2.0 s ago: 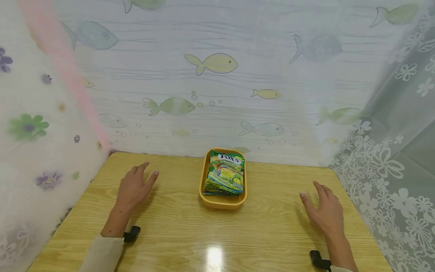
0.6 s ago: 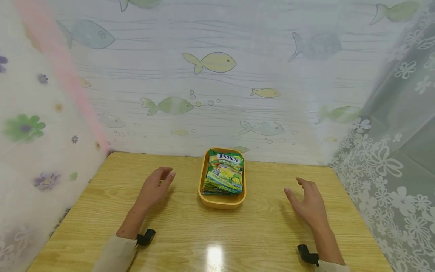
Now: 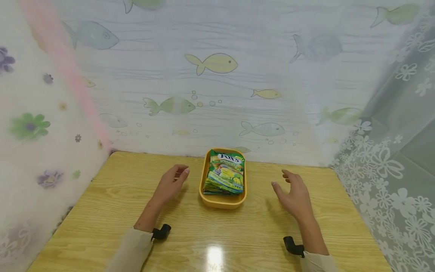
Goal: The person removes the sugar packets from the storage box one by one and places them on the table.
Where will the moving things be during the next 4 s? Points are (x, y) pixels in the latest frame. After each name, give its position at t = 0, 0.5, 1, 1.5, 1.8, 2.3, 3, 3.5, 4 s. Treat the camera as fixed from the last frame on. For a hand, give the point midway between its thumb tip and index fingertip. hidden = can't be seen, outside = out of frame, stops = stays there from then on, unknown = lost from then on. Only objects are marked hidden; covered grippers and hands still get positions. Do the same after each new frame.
left hand: (187, 168) (195, 166) (201, 168) (203, 171) stops
right hand: (275, 177) (265, 171) (255, 168) (249, 167) (246, 167) (240, 169) (235, 166) stops

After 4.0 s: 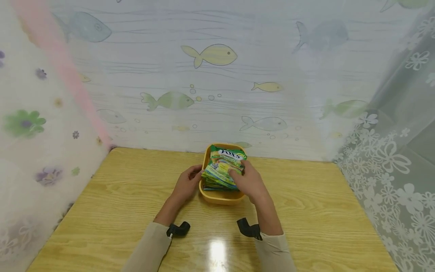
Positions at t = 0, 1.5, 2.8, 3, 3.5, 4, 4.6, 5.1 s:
green Fox's candy packet: (225, 166) (226, 162) (240, 159) (244, 159) (253, 159) (262, 160) (267, 163) (267, 165)
right hand: (234, 165) (235, 161) (250, 155) (255, 155) (264, 155) (274, 157) (279, 159) (280, 161)

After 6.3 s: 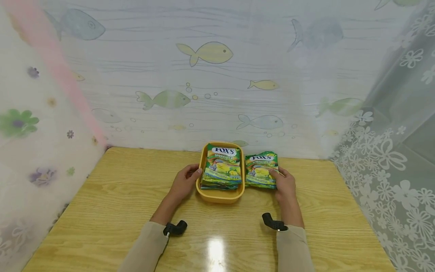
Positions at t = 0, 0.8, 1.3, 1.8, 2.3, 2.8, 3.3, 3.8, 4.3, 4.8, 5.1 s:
right hand: (273, 168) (274, 170) (278, 168) (282, 164) (275, 158) (268, 155) (258, 155) (245, 155) (237, 156) (231, 156) (229, 156)

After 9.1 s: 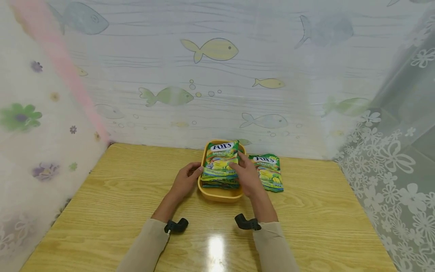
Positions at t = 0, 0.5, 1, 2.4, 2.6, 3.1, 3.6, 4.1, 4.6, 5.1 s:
green Fox's candy packet: (221, 159) (221, 159) (222, 159) (235, 156) (236, 156) (245, 157) (253, 159) (261, 161) (269, 164) (275, 165)
right hand: (233, 156) (231, 157) (233, 157) (247, 153) (248, 153) (258, 154) (265, 157) (273, 159) (281, 161) (287, 163)

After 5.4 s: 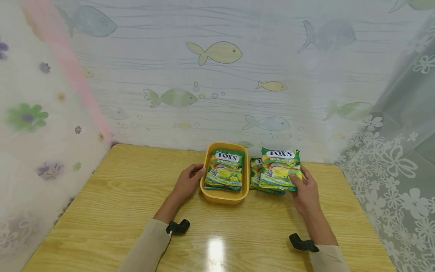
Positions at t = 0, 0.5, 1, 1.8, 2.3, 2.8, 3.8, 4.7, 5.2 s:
green Fox's candy packet: (281, 169) (288, 172) (294, 173) (304, 174) (307, 176) stops
right hand: (292, 167) (299, 170) (307, 171) (317, 173) (320, 176) (319, 178) (321, 182) (325, 178) (316, 169)

